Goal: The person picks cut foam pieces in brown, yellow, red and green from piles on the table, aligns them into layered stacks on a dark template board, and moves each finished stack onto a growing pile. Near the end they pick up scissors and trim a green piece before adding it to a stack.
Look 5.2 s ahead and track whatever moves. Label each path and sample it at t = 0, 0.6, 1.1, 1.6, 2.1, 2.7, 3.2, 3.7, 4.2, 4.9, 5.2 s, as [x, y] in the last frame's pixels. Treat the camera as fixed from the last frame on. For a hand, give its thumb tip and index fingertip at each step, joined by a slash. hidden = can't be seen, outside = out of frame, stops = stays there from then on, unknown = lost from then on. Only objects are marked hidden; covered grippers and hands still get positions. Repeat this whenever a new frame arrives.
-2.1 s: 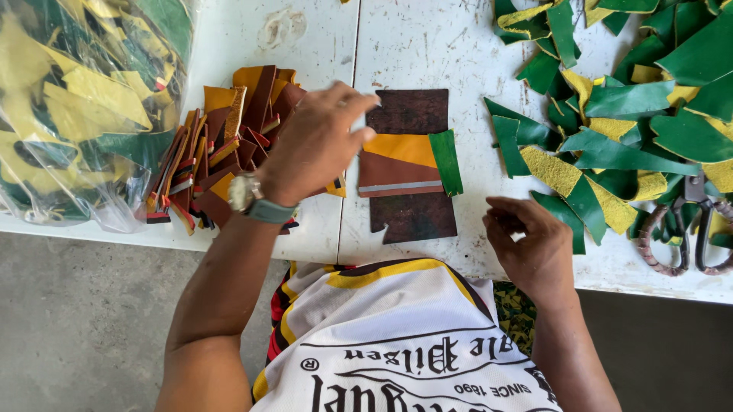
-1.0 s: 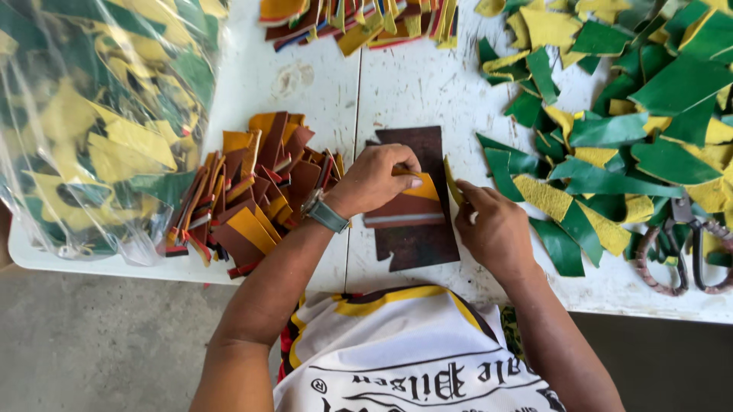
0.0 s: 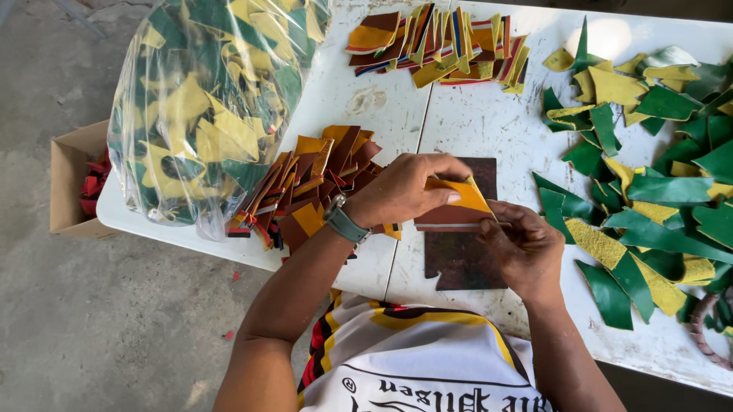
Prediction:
yellow and brown panel with grey stripe: [452, 206] [430, 168] [441, 112] [454, 87] [465, 65] [500, 49] [476, 65] [464, 131] [466, 125] stops
dark template board: [464, 229] [464, 229] [464, 229] [464, 229] [464, 229] [464, 229] [464, 229] [457, 242] [474, 240] stops
left hand: [458, 196]/[464, 175] [430, 152]/[433, 141] [440, 97]/[448, 80] unknown
right hand: [484, 223]/[485, 205] [442, 219]/[445, 177] [455, 179]/[455, 127] [464, 152]/[470, 81] [485, 129]/[487, 92] [507, 106]/[517, 84] [512, 138]/[520, 111] [468, 241]/[472, 206] [490, 237]/[489, 210] [457, 287]/[460, 252] [438, 289]/[437, 250]

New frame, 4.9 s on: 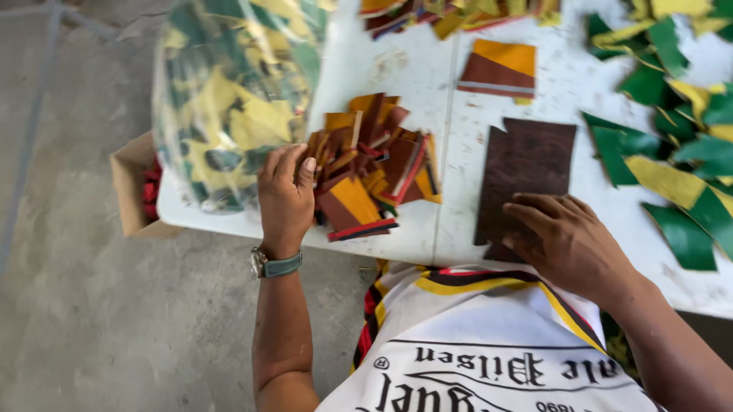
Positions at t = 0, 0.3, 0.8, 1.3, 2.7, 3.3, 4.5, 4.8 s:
small yellow and brown panel with red and black stripes: [353, 208] [353, 208] [352, 178] [418, 171] [530, 189] [511, 194] stops
left hand: [315, 160]/[305, 144] [339, 196]/[319, 168] [334, 180]/[317, 172] [375, 166]/[378, 165] [497, 266]/[503, 230] [499, 214]/[507, 150] [473, 189]/[456, 149] [472, 190]/[458, 152]
right hand: [510, 242]/[509, 206] [489, 246]/[485, 206] [510, 252]/[510, 219] [442, 170]/[451, 151] [545, 197]/[584, 141] [561, 256]/[600, 191] [597, 239]/[607, 240] outside

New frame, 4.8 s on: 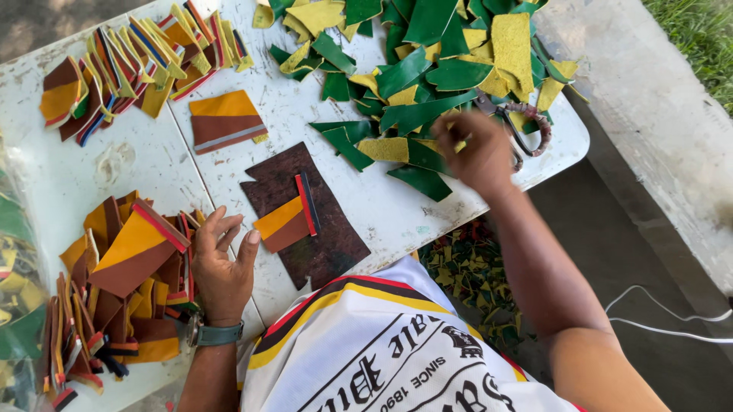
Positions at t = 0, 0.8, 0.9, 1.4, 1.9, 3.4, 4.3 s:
jagged green piece: [459, 74] [414, 104] [377, 169] [336, 197] stops
left hand: [257, 233]/[223, 208] [267, 230]/[240, 209] [274, 233]/[245, 208] [294, 246]/[259, 205] [298, 249]/[260, 204] [227, 224]/[222, 195] [290, 255]/[248, 198]
right hand: [440, 131]/[443, 127] [437, 102]/[431, 79] [396, 147]/[378, 120] [339, 185]/[321, 158] [334, 181]/[325, 159] [390, 206]/[383, 174] [363, 223]/[359, 175]

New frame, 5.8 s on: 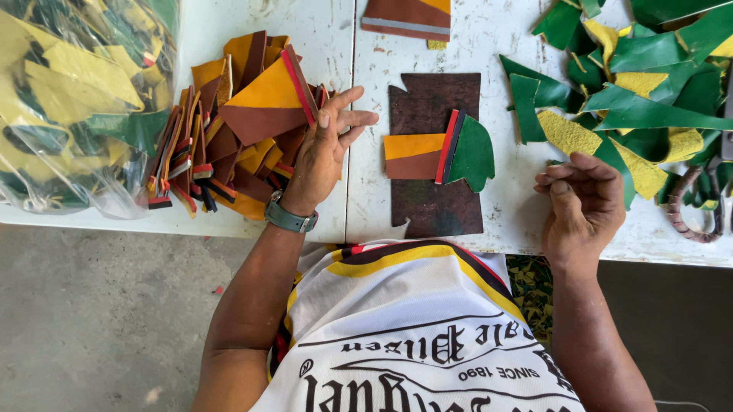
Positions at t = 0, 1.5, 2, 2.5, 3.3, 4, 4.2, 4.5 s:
small yellow and brown panel with red and black stripes: [418, 154] [425, 141] [408, 6] [415, 0] [406, 9] stops
large yellow and brown panel with red stripe: [269, 101] [269, 101] hidden hidden [275, 94] [430, 155] [427, 156] [420, 153]
left hand: [323, 112]/[359, 88] [431, 137]/[426, 117] [431, 7]/outside [434, 6]/outside [280, 101]/[249, 70] [423, 139]/[424, 127] [418, 141]/[419, 128] [411, 143]/[412, 130]
right hand: [560, 180]/[574, 159] [444, 121]/[434, 122] [431, 139]/[441, 107] [430, 144]/[437, 113] [353, 192]/[342, 151] [463, 215]/[471, 179] [460, 212]/[462, 181] [460, 211]/[455, 182]

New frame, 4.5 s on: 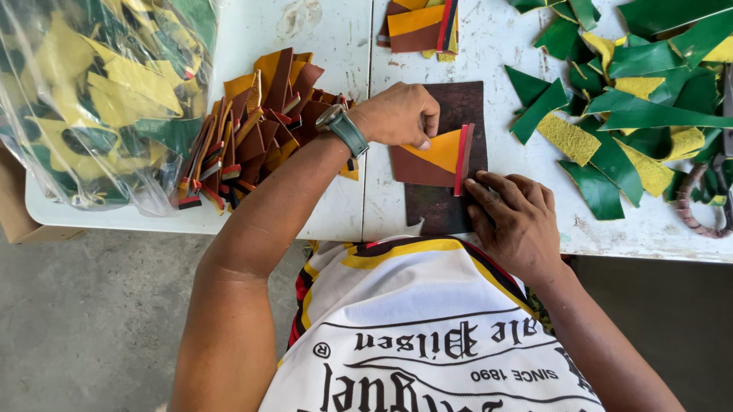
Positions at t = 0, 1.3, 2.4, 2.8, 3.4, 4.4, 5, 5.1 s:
large yellow and brown panel with red stripe: [433, 158] [471, 151] [471, 151] [471, 151] [471, 151] [471, 151] [442, 153] [441, 154]
two-sided green and yellow scrap: [567, 138] [567, 138] [663, 145] [644, 84] [536, 66] stops
long tapered green piece: [617, 166] [617, 166] [617, 166] [617, 166] [617, 166] [543, 123] [489, 141] [484, 140]
left hand: [425, 148]/[425, 136] [392, 151]/[382, 135] [384, 164]/[375, 154] [389, 168]/[381, 156] [388, 168]/[381, 157] [497, 129]/[482, 123] [452, 187]/[459, 161] [448, 191]/[457, 166]
right hand: [473, 209]/[468, 182] [674, 153]/[674, 150] [685, 153]/[697, 116] [653, 95]/[676, 74] [605, 190]/[635, 162] [563, 156]/[571, 143] [509, 151]/[507, 138] [501, 150]/[501, 137]

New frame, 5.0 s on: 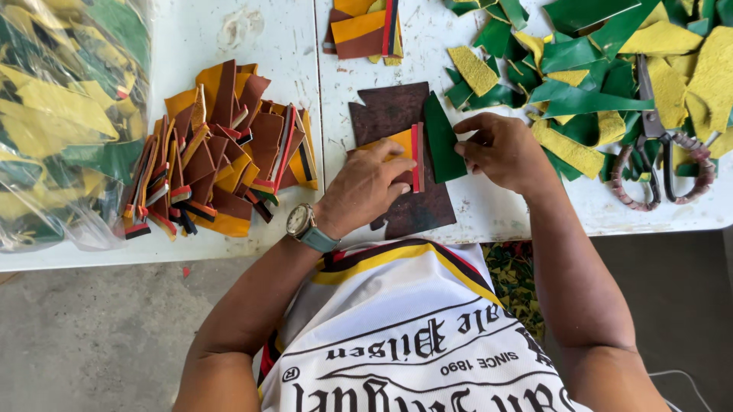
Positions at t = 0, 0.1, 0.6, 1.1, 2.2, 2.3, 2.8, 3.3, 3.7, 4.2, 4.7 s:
large yellow and brown panel with red stripe: [395, 156] [395, 156] [397, 156] [399, 173] [399, 173] [399, 173] [399, 173] [399, 173] [399, 155] [400, 155] [387, 158]
long tapered green piece: [442, 140] [436, 138] [435, 149] [445, 121] [584, 117] [582, 120] [511, 103] [484, 132] [438, 151] stops
scissors with wrapped handles: [654, 133] [654, 133] [654, 133] [650, 132] [633, 175] [628, 176] [619, 148] [627, 149] stops
left hand: [410, 187]/[414, 162] [408, 191]/[413, 166] [399, 186]/[412, 168] [443, 130]/[443, 131] [575, 105]/[568, 101] [573, 110]/[565, 105] [517, 98]/[503, 94] [485, 129]/[478, 109] [399, 191]/[408, 163] [406, 179]/[409, 160] [304, 54]/[296, 25]
right hand: [461, 148]/[457, 135] [453, 148]/[452, 135] [449, 159]/[451, 142] [631, 159]/[659, 146] [593, 188]/[633, 186] [597, 185]/[628, 194] [608, 191]/[629, 175] [483, 153]/[499, 136] [442, 161]/[454, 150] [438, 154]/[452, 139] [547, 151]/[543, 137]

